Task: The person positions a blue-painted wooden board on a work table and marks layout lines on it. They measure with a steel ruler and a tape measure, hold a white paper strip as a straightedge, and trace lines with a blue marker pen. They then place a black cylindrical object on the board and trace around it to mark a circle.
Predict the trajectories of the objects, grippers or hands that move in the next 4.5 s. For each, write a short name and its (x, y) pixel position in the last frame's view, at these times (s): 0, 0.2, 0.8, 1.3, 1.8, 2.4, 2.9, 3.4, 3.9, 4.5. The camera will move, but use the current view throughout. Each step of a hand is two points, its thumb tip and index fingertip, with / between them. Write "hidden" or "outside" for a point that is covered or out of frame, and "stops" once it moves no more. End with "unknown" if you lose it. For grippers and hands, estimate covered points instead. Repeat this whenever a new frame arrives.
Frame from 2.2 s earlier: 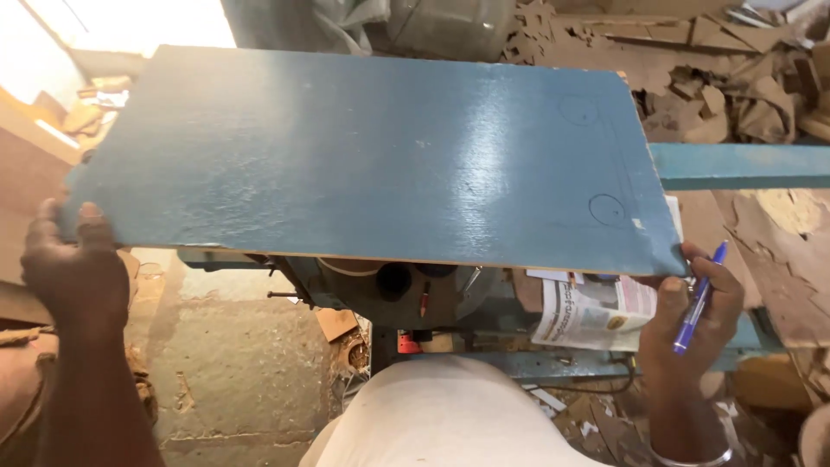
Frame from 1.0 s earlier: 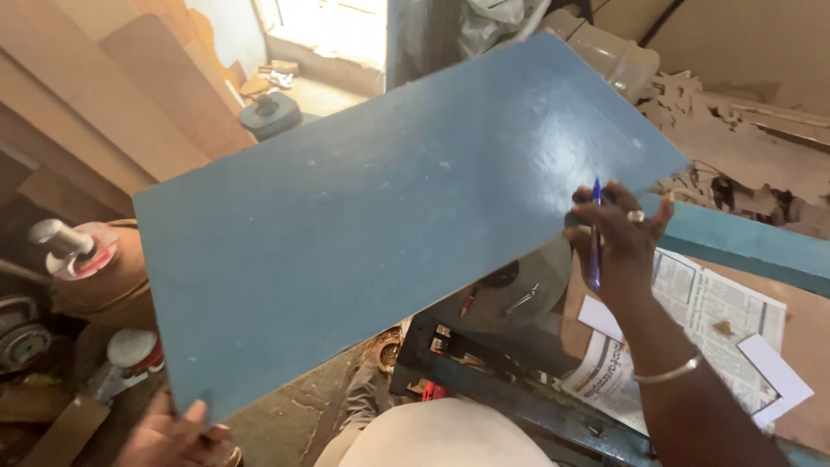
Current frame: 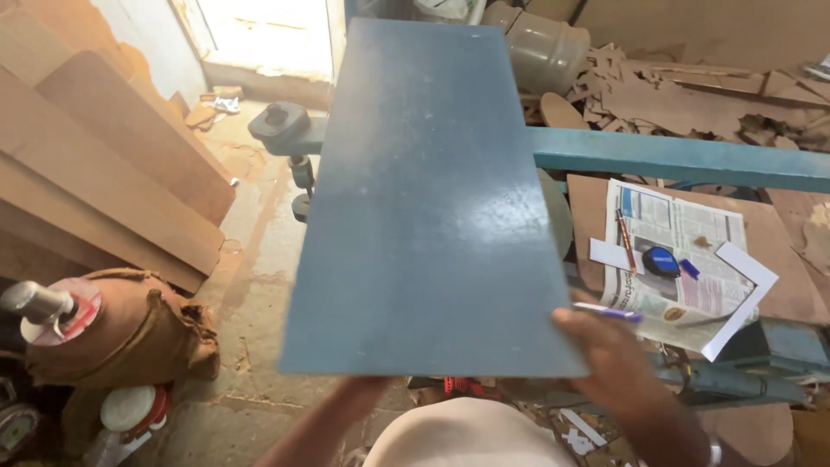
blue painted wooden board: (431, 182) (457, 195) (489, 191) (491, 174) (470, 142) (482, 136) (492, 126) stops
blue marker pen: (607, 313) (674, 284) (695, 383) (733, 326) (739, 288) (764, 353) (809, 346) outside (637, 327) (690, 327)
blue and black tape measure: (661, 262) (661, 262) hidden hidden hidden hidden hidden outside (585, 285) hidden
left hand: (434, 360)/(434, 336) (324, 282)/(375, 281) (534, 294)/(542, 308) (546, 335)/(547, 330) (354, 271)/(352, 256) (444, 317)/(447, 286) (450, 319)/(465, 285) (473, 311)/(498, 285) (601, 290)/(599, 314) (579, 293)/(566, 263)
right hand: (556, 303)/(537, 302) (626, 271)/(596, 275) (664, 342)/(618, 312) (680, 310)/(666, 278) (686, 276)/(665, 264) (741, 322)/(749, 310) (630, 282)/(637, 279) (794, 321)/outside (571, 340)/(594, 299) (663, 330)/(675, 306)

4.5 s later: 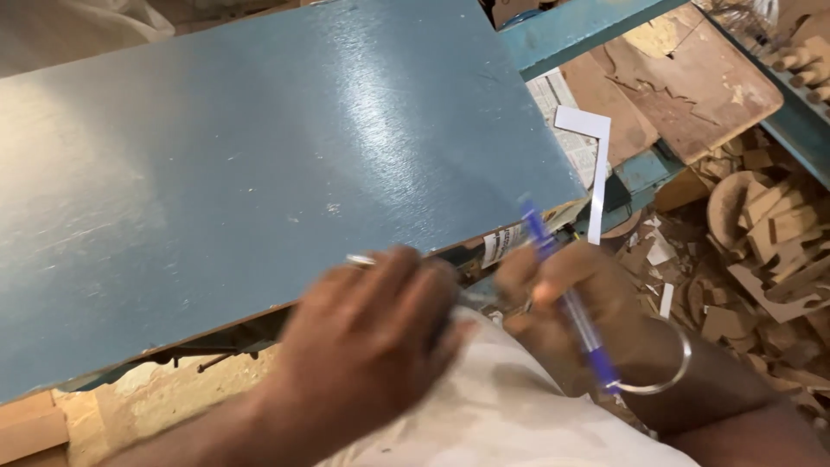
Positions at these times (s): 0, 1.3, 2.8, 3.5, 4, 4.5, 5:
blue marker pen: (571, 298) (685, 205) (645, 221) (641, 221) (678, 215) (682, 205) (626, 88)
blue and black tape measure: hidden (161, 356) hidden hidden (145, 363) (148, 141) (152, 143)
left hand: (455, 320)/(426, 288) (202, 325)/(184, 340) unknown
right hand: (548, 310)/(549, 282) (683, 196)/(639, 180) (579, 225)/(576, 214) (576, 226)/(573, 215) (627, 205)/(621, 197) (646, 190)/(640, 178) (588, 81)/(581, 70)

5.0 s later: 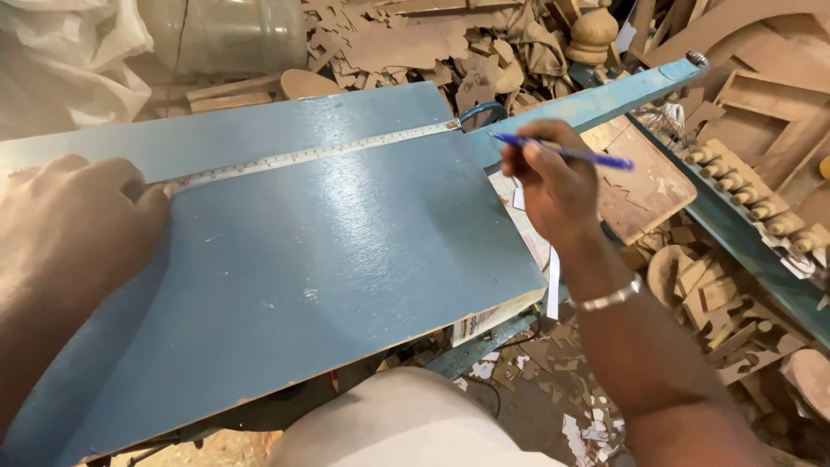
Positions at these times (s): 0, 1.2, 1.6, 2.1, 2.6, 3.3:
blue marker pen: (564, 152) (490, 111) (488, 115) (497, 114) (510, 178) (494, 409)
blue and black tape measure: (135, 189) (134, 185) (134, 186) (137, 188) (158, 219) (430, 404)
left hand: (163, 191)/(129, 206) (161, 185)/(128, 200) (159, 185)/(126, 199) (158, 186)/(125, 194) (184, 220)/(158, 220) (476, 428)/(439, 326)
right hand: (534, 146)/(527, 136) (456, 123)/(448, 122) (454, 125)/(447, 125) (461, 119)/(454, 118) (478, 156)/(482, 145) (455, 425)/(452, 402)

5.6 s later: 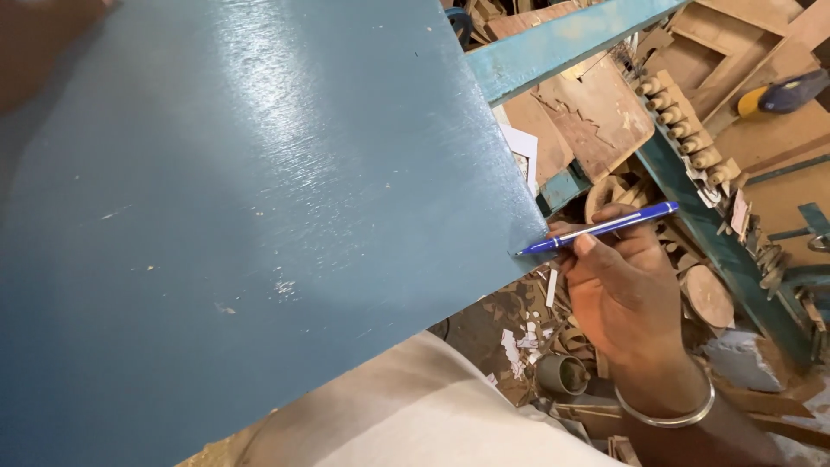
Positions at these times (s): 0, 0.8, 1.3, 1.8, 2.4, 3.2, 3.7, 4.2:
blue marker pen: (599, 230) (545, 240) (646, 253) (551, 232) (512, 287) (525, 300) stops
white L-shaped paper strip: (532, 162) (533, 176) (680, 137) (429, 115) (395, 133) (408, 124) stops
right hand: (588, 239)/(595, 215) (527, 243)/(537, 228) (608, 235)/(636, 230) (516, 238)/(523, 216) (470, 299)/(490, 280) (478, 297)/(501, 291) stops

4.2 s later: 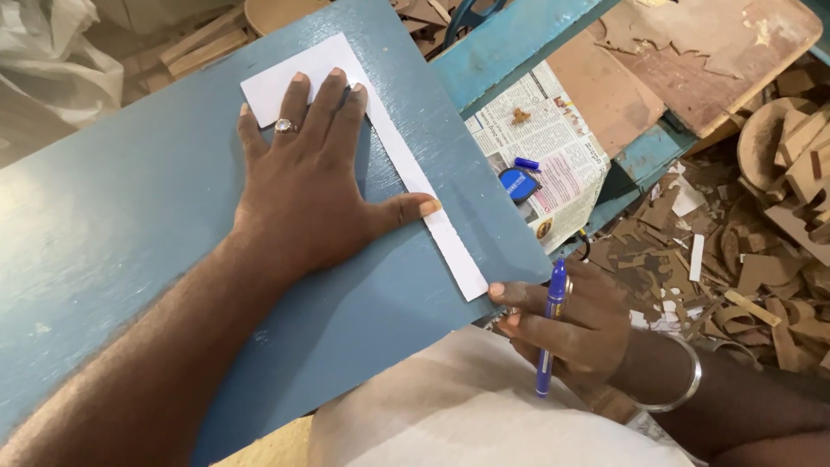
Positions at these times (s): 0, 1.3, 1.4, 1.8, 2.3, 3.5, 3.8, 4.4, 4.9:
blue marker pen: (551, 327) (546, 333) (545, 333) (546, 333) (544, 334) (578, 226) (569, 224) (478, 106) (407, 22)
left hand: (425, 209)/(350, 94) (420, 219)/(348, 99) (420, 221)/(348, 101) (423, 225)/(347, 100) (419, 225)/(344, 103) (423, 230)/(347, 100) (423, 231)/(348, 101) (420, 236)/(341, 101) (419, 241)/(341, 103)
right hand: (500, 326)/(517, 320) (496, 330)/(518, 326) (495, 330)/(517, 325) (495, 329)/(516, 324) (496, 330)/(515, 327) (541, 256)/(531, 258) (528, 258)/(525, 259) (439, 142)/(448, 149) (374, 49)/(388, 61)

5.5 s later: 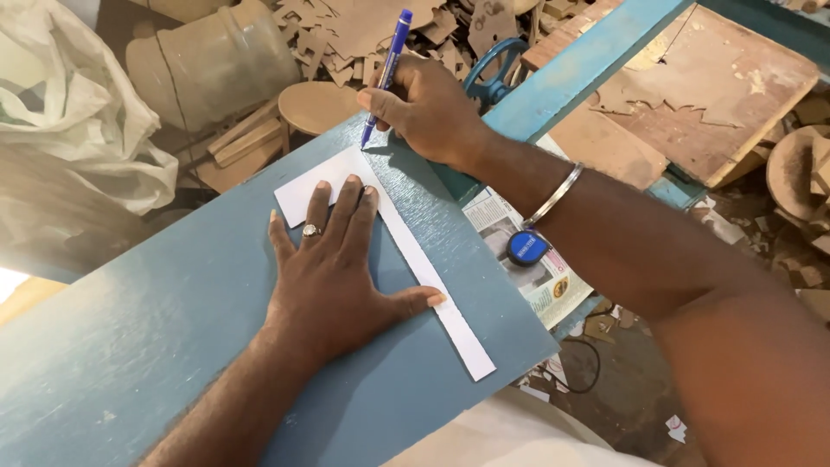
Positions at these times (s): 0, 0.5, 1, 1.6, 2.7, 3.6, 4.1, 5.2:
blue marker pen: (388, 78) (391, 81) (400, 103) (430, 146) (602, 322) (586, 345) (526, 404) (724, 225)
white L-shaped paper strip: (405, 237) (405, 237) (405, 237) (405, 237) (405, 237) (398, 254) (402, 292) (637, 157)
left hand: (437, 301)/(367, 189) (437, 300)/(367, 189) (437, 298)/(366, 190) (435, 295)/(364, 186) (435, 281)/(366, 180) (430, 298)/(357, 197) (438, 326)/(370, 235) outside/(223, 412)
right hand: (363, 95)/(376, 105) (366, 95)/(373, 106) (377, 121)/(381, 114) (404, 167)/(408, 157) (568, 345)/(551, 315) (546, 355)/(536, 323) (494, 393)/(484, 392) (698, 211)/(698, 213)

